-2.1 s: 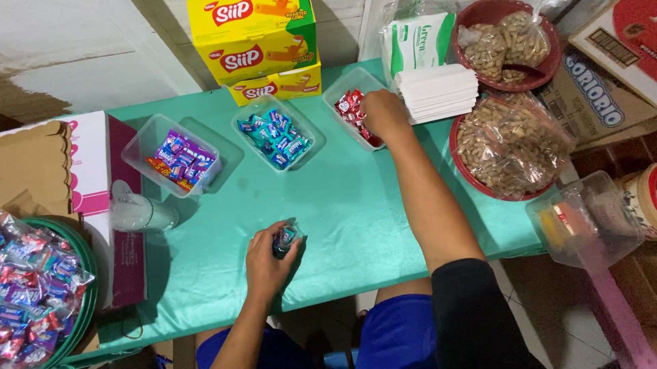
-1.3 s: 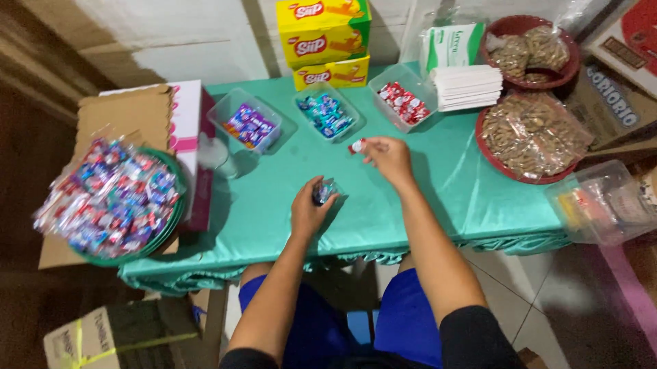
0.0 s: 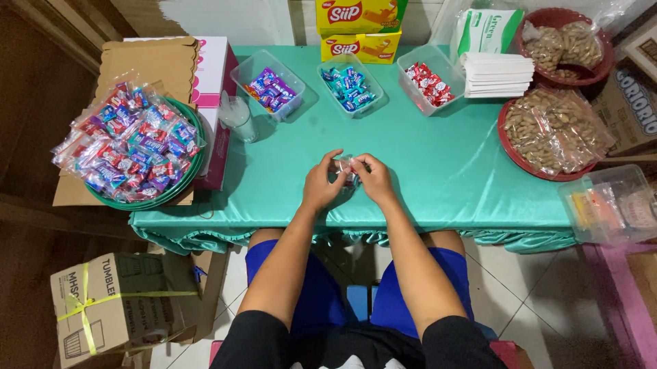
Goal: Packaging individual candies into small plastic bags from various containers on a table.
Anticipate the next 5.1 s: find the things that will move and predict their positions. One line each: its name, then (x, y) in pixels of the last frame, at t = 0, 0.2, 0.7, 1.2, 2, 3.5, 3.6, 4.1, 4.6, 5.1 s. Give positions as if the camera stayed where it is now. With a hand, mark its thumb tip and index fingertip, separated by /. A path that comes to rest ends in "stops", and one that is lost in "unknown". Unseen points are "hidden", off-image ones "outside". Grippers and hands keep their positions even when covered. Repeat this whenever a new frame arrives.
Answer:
small clear plastic bag of candies: (346, 172) (347, 177) (344, 176) (352, 170) (349, 172) (349, 174) (348, 173) (365, 159) (350, 161) (345, 173)
red and white wrapped candy: (347, 168) (349, 180) (343, 175) (352, 174) (350, 175) (350, 177) (349, 176) (363, 161) (355, 169) (347, 178)
left hand: (349, 171)/(343, 152) (345, 167)/(344, 161) (335, 161)/(335, 160) (340, 163)/(340, 160) (336, 161)/(338, 162) (335, 160)/(335, 162) (334, 159)/(335, 161) (337, 161)/(337, 156) (342, 176)/(348, 153) (331, 160)/(339, 164)
right hand: (353, 160)/(352, 165) (350, 160)/(352, 171) (348, 170)/(349, 165) (362, 160)/(369, 142) (352, 162)/(364, 144) (350, 166)/(353, 161) (353, 163)/(355, 160) (381, 155)/(381, 154) (354, 163)/(352, 163) (357, 159)/(357, 154)

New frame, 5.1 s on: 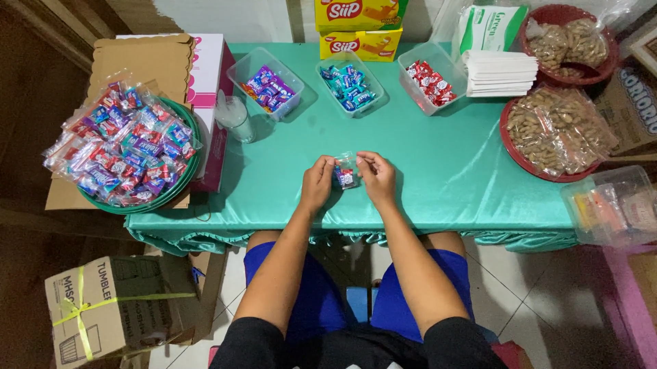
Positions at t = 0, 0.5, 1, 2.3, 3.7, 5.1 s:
small clear plastic bag of candies: (345, 173) (348, 180) (348, 183) (356, 167) (338, 162) (340, 162)
red and white wrapped candy: (347, 178) (348, 181) (349, 183) (362, 170) (342, 161) (345, 161)
left hand: (331, 160)/(339, 164) (345, 167)/(347, 162) (347, 167)/(348, 165) (353, 174)/(342, 154) (339, 162)/(330, 144) (334, 162)/(330, 151)
right hand: (358, 159)/(358, 154) (348, 163)/(348, 161) (347, 165)/(346, 164) (375, 152)/(369, 154) (338, 166)/(341, 168) (341, 164)/(345, 161)

